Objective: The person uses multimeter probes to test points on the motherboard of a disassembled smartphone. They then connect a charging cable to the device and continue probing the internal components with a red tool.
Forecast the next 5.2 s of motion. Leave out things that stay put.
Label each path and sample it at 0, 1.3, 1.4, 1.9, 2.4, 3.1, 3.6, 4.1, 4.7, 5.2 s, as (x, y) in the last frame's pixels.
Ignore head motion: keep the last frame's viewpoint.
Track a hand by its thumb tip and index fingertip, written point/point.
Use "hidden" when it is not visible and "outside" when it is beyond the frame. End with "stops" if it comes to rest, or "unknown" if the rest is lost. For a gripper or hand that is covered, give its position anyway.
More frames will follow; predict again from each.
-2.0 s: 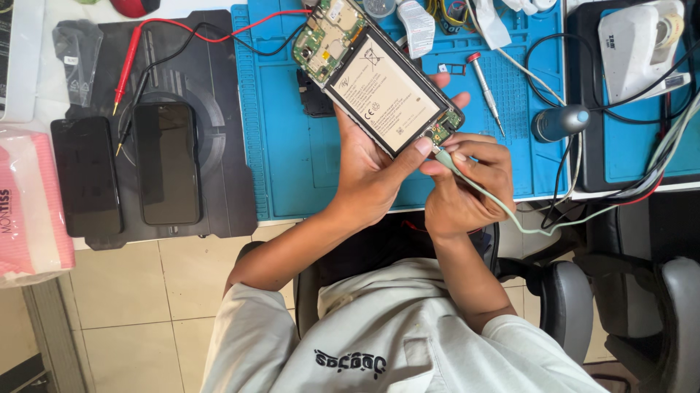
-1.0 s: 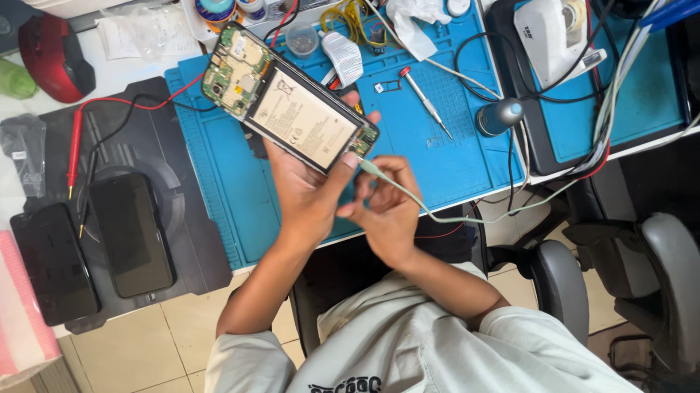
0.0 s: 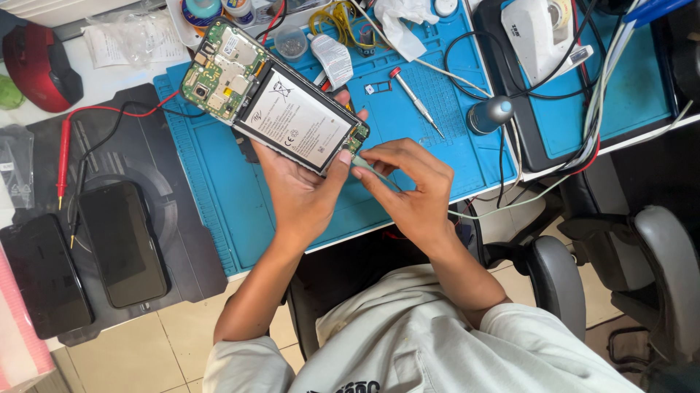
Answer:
opened smartphone with exposed battery and motherboard: (273, 100) (275, 101) (274, 101) (277, 101) (282, 106) (289, 101) (336, 126) (364, 121) (362, 119) (359, 120)
pale green charging cable: (459, 214) (453, 214) (453, 214) (452, 217) (454, 219) (559, 181) (583, 148) hidden hidden hidden
left hand: (344, 149)/(276, 98) (348, 153)/(275, 95) (347, 153)/(276, 97) (348, 155)/(281, 99) (352, 158)/(278, 103) (330, 155)/(277, 86) (307, 158)/(351, 107) (385, 186)/(344, 110) (380, 179)/(338, 117) (383, 180)/(335, 123)
right hand: (357, 170)/(365, 149) (355, 165)/(366, 151) (355, 166)/(366, 151) (355, 167)/(365, 153) (352, 166)/(367, 154) (512, 220)/(513, 201) (508, 167)/(518, 151) (382, 156)/(384, 143) (388, 161)/(393, 146) (389, 163)/(393, 155)

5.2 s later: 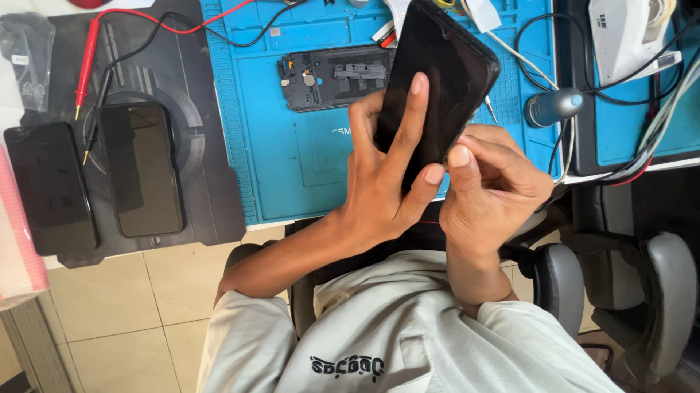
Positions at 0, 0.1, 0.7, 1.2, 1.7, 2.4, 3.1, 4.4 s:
opened smartphone with exposed battery and motherboard: (435, 93) (430, 97) (430, 101) (390, 118) (367, 127) (376, 121) stops
left hand: (445, 168)/(412, 91) (443, 168)/(411, 92) (442, 169)/(412, 93) (419, 189)/(389, 112) (402, 172)/(403, 129) (406, 193)/(406, 121) (395, 191)/(405, 123) (399, 195)/(402, 119)
right hand: (453, 150)/(458, 141) (452, 150)/(457, 140) (448, 153)/(458, 138) (403, 200)/(421, 180) (380, 207)/(392, 189) (379, 201)/(400, 180) (381, 196)/(401, 176) (381, 202)/(403, 179)

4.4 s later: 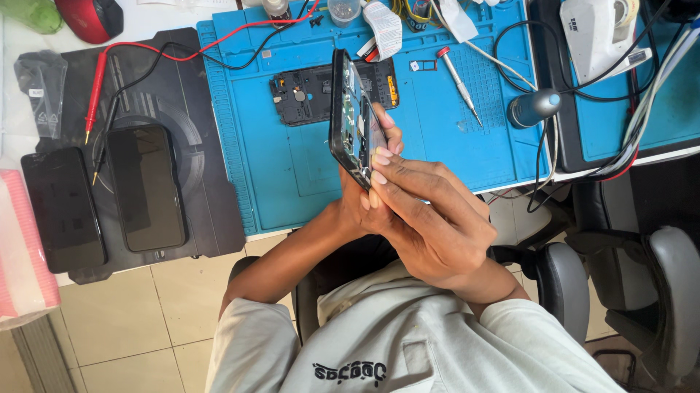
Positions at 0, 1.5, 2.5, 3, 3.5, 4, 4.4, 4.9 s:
opened smartphone with exposed battery and motherboard: (357, 120) (358, 121) (360, 120) (361, 118) (364, 114) (371, 107) (389, 102) (389, 108)
left hand: (383, 192)/(386, 124) (386, 194)/(387, 127) (382, 198)/(387, 126) (387, 191)/(388, 126) (388, 190)/(390, 123) (387, 175)/(394, 119) (353, 136)/(394, 108) (376, 128)/(352, 77)
right hand: (365, 199)/(382, 174) (367, 196)/(381, 174) (370, 193)/(383, 171) (371, 190)/(384, 170) (372, 186)/(385, 167) (381, 169)/(394, 153) (403, 149)/(454, 86) (408, 145)/(442, 95)

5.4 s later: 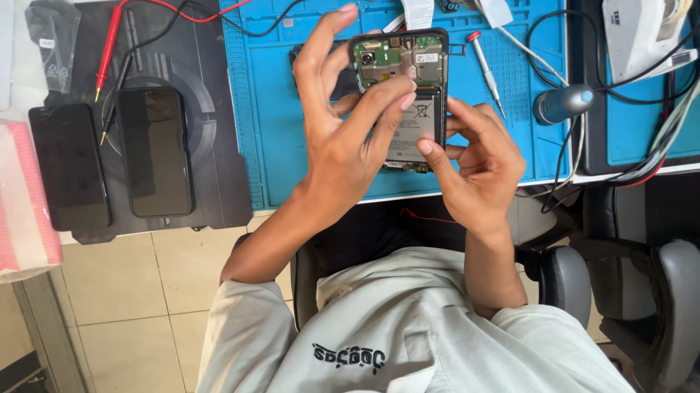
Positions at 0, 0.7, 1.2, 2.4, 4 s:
opened smartphone with exposed battery and motherboard: (402, 100) (394, 104) (399, 106) (427, 108) (381, 177)
thin red test lead with clip: (429, 218) (429, 218) (429, 218) (429, 218) (401, 220)
left hand: (409, 91)/(410, 85) (399, 89)/(399, 81) (400, 90)/(402, 85) (393, 106)/(354, 27) (353, 151)/(356, 155)
right hand: (422, 142)/(450, 98) (413, 148)/(437, 103) (416, 150)/(442, 103) (443, 150)/(467, 105) (403, 223)/(405, 216)

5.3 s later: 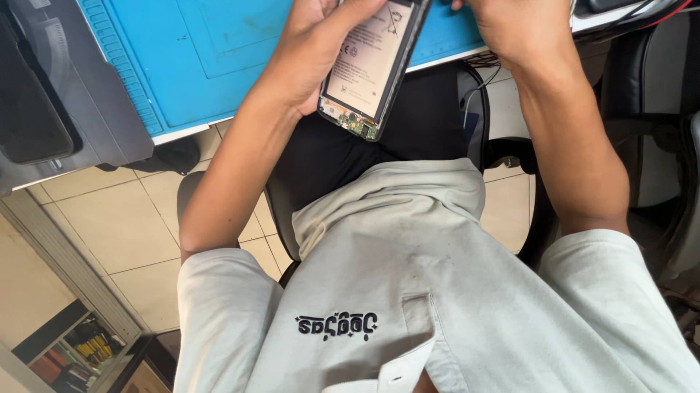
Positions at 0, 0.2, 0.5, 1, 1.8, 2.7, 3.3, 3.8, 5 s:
opened smartphone with exposed battery and motherboard: (372, 55) (357, 47) (367, 59) (474, 69) (445, 56) (426, 28) outside (424, 0) outside
thin red test lead with clip: (437, 24) (453, 1) (481, 14) hidden hidden hidden hidden hidden outside
thin black test lead with clip: hidden hidden hidden hidden hidden (496, 38) outside outside outside
left hand: outside outside (369, 31)/(378, 5) (478, 54)/(501, 23) (438, 34)/(461, 12) (425, 12)/outside outside outside outside

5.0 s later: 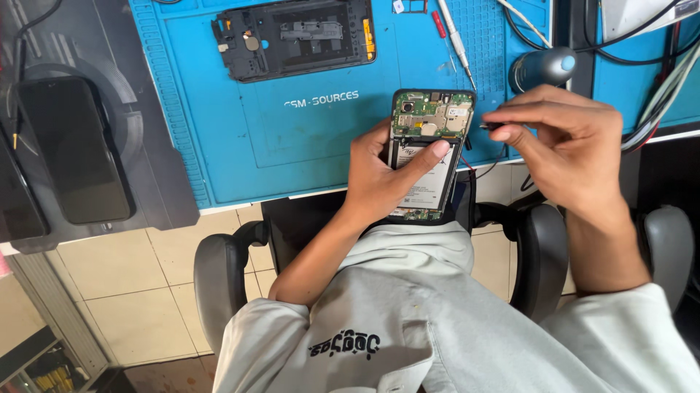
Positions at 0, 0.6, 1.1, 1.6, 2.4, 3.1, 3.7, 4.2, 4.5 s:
thin black test lead with clip: (492, 126) (481, 125) (474, 127) (464, 118) (467, 114) (474, 124) stops
right hand: (499, 128)/(497, 116) (495, 125)/(488, 116) (484, 130)/(479, 122) (476, 119)/(474, 104) (473, 119)/(465, 112) (482, 130)/(476, 121) (475, 132)/(472, 125) (478, 129)/(475, 127) (484, 128)/(484, 124)

